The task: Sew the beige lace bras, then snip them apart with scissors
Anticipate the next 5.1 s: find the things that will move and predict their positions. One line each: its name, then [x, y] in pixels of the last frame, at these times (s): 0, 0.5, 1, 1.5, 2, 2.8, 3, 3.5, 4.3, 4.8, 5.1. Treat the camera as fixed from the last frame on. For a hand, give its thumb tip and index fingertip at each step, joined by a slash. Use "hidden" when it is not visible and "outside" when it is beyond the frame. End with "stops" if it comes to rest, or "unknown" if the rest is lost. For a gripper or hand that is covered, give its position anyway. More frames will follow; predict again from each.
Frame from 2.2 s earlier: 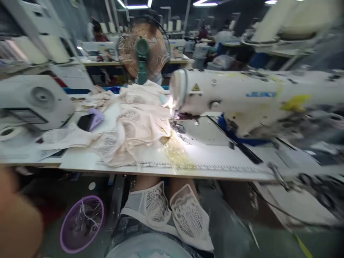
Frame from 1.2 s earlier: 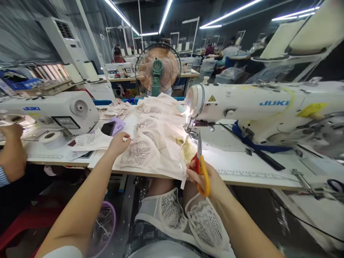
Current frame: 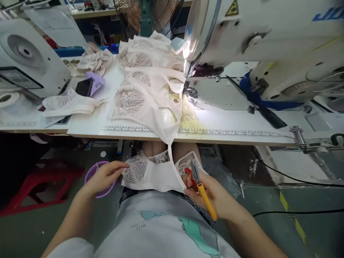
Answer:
scissors with yellow and red handles: [199, 185] [206, 188] [195, 170] [195, 168] [204, 177] [221, 175] [220, 174] [216, 172] [190, 184] [196, 182] [205, 179]
beige lace bra piece: [153, 174] [161, 185] [158, 187] [154, 188] [165, 183] [168, 177] [171, 178] [171, 179] [163, 182] [159, 181] [158, 177]
left hand: [127, 172]/[129, 173] [172, 169]/[179, 173] [169, 175]/[169, 179] [170, 175]/[168, 182] [181, 171]/[183, 168] [177, 165]/[174, 152] [176, 166]/[175, 147] [174, 166]/[172, 148] [177, 182]/[180, 178] [170, 171]/[171, 175] [174, 166]/[169, 167]
right hand: [185, 191]/[194, 190] [198, 205]/[197, 190] [189, 184]/[198, 176] [190, 183]/[202, 175] [191, 183]/[196, 180] [201, 172]/[205, 171] [199, 171]/[202, 170] [196, 170]/[198, 167] [182, 183]/[183, 178] [182, 178]/[187, 177] [188, 175]/[191, 170]

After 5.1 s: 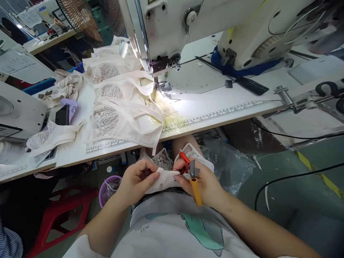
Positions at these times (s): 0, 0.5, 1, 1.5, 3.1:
scissors with yellow and red handles: [193, 176] [195, 172] [211, 184] [210, 183] [207, 168]
left hand: [158, 173]/[155, 175] [164, 173]/[159, 175] [172, 175]/[165, 175] [171, 175]/[165, 174] [168, 168]/[170, 173]
right hand: [176, 177]/[177, 171] [179, 179]/[184, 173] [207, 203]/[220, 191] [206, 202]/[219, 188] [191, 177]/[200, 172]

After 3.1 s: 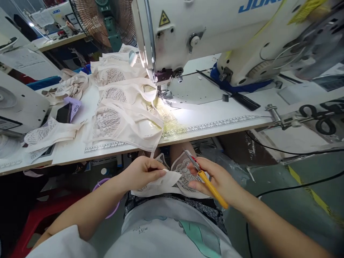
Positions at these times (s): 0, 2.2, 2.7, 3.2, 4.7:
scissors with yellow and red handles: [203, 176] [160, 124] [189, 148] [195, 203] [183, 172]
beige lace bra piece: [159, 184] [138, 185] [138, 185] hidden hidden
beige lace bra piece: [125, 125] [125, 125] [128, 139] [150, 185] [158, 189]
left hand: [166, 172]/[168, 177] [123, 168]/[124, 163] unknown
right hand: [187, 182]/[196, 179] [158, 130]/[164, 127] [171, 160]/[178, 153] [182, 204]/[185, 205] [179, 195]/[183, 182]

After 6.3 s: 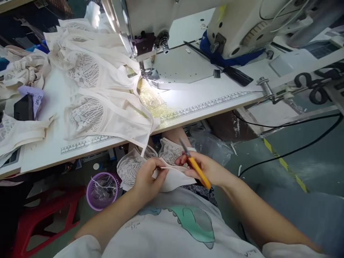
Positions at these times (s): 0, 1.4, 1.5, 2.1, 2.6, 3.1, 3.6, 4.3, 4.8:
scissors with yellow and red handles: [193, 162] [194, 162] [195, 160] [194, 160] [196, 158] [191, 163] [196, 161] [193, 158] [188, 168]
beige lace bra piece: [169, 178] [159, 176] [161, 175] [169, 182] [169, 179] [165, 179] [160, 172] [153, 178] [151, 179]
left hand: [165, 170]/[166, 170] [158, 164]/[154, 158] [157, 163]/[154, 158] [172, 165]/[171, 151] [175, 162]/[177, 165] [174, 160]/[173, 163] [161, 156]/[156, 158] [149, 162]/[145, 167] [145, 170]/[148, 163]
right hand: [180, 172]/[184, 165] [178, 167]/[184, 166] [179, 165]/[184, 166] [178, 168]/[184, 164] [178, 165]/[185, 161] [173, 165]/[180, 161] [181, 162]/[184, 161] [176, 161]/[181, 157] [173, 169]/[175, 164]

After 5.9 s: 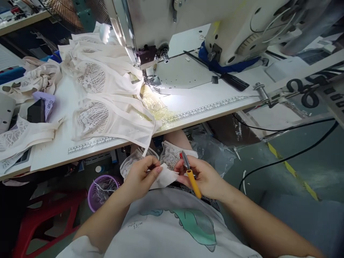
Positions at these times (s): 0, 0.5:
scissors with yellow and red handles: [190, 173] [197, 178]
right hand: [175, 176]/[179, 171] [191, 196]/[198, 188]

